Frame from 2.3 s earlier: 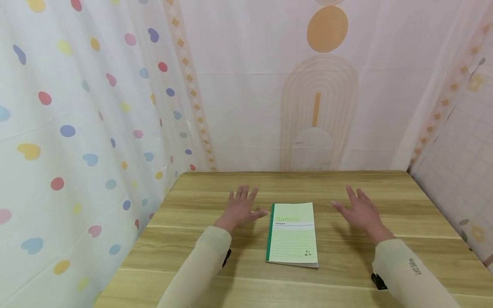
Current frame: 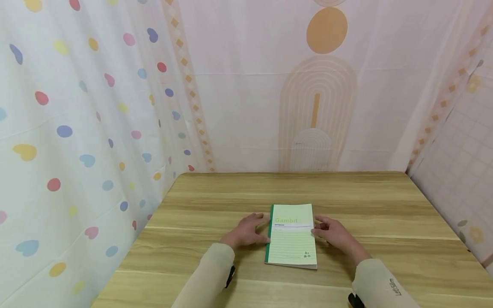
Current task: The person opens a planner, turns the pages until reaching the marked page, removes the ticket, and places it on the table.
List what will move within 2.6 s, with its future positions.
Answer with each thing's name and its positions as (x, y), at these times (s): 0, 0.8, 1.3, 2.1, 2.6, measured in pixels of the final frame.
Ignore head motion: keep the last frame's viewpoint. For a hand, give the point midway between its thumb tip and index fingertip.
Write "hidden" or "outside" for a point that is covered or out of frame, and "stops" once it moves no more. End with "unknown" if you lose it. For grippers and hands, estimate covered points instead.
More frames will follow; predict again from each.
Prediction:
left hand: (259, 228) (259, 231) (259, 230) (258, 225) (255, 207)
right hand: (301, 223) (299, 224) (295, 215) (284, 204) (271, 205)

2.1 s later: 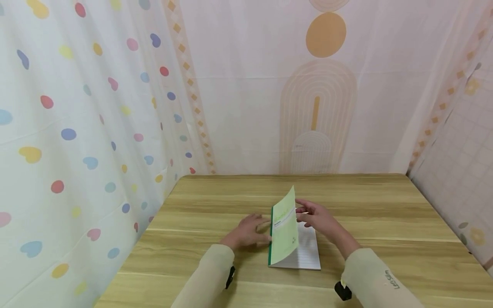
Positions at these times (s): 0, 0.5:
left hand: (259, 227) (256, 209)
right hand: (285, 206) (271, 207)

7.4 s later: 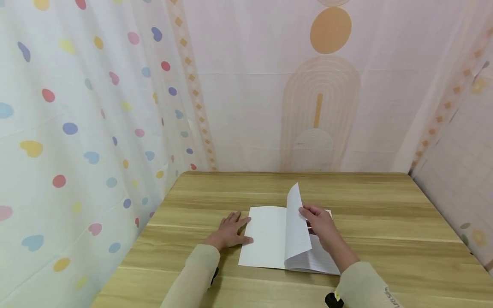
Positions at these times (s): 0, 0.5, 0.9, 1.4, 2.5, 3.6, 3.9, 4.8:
right hand: (287, 207) (268, 238) (268, 248) (292, 228) (309, 219) (295, 203) (279, 213) (270, 242)

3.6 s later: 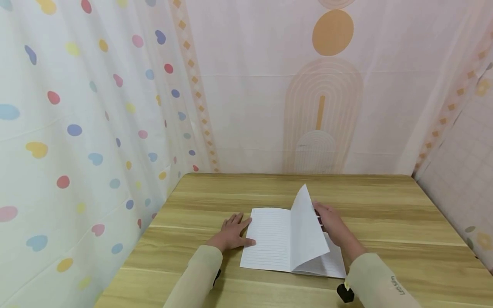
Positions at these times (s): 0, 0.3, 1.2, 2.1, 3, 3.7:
right hand: (297, 205) (281, 215) (271, 244) (311, 220) (309, 219) (308, 195)

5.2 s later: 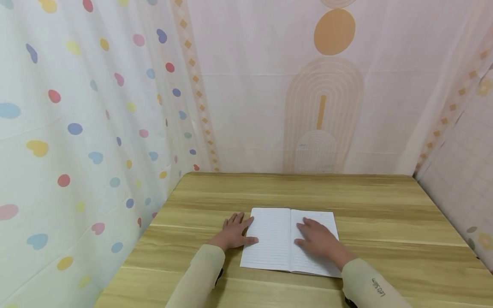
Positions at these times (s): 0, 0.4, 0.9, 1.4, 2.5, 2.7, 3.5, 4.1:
right hand: (286, 231) (312, 222) (312, 222) (306, 220) (269, 246) (271, 243) (314, 221) (311, 222)

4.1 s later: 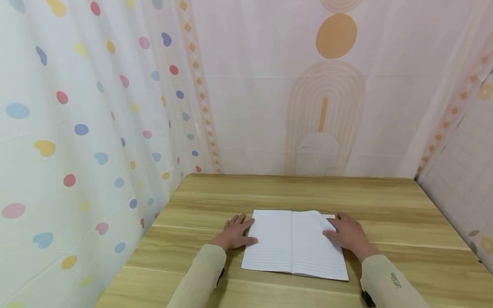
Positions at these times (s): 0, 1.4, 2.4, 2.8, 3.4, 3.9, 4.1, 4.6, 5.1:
right hand: (313, 224) (272, 238) (308, 226) (312, 225) (303, 210) (275, 219) (270, 241) (270, 245) (312, 224)

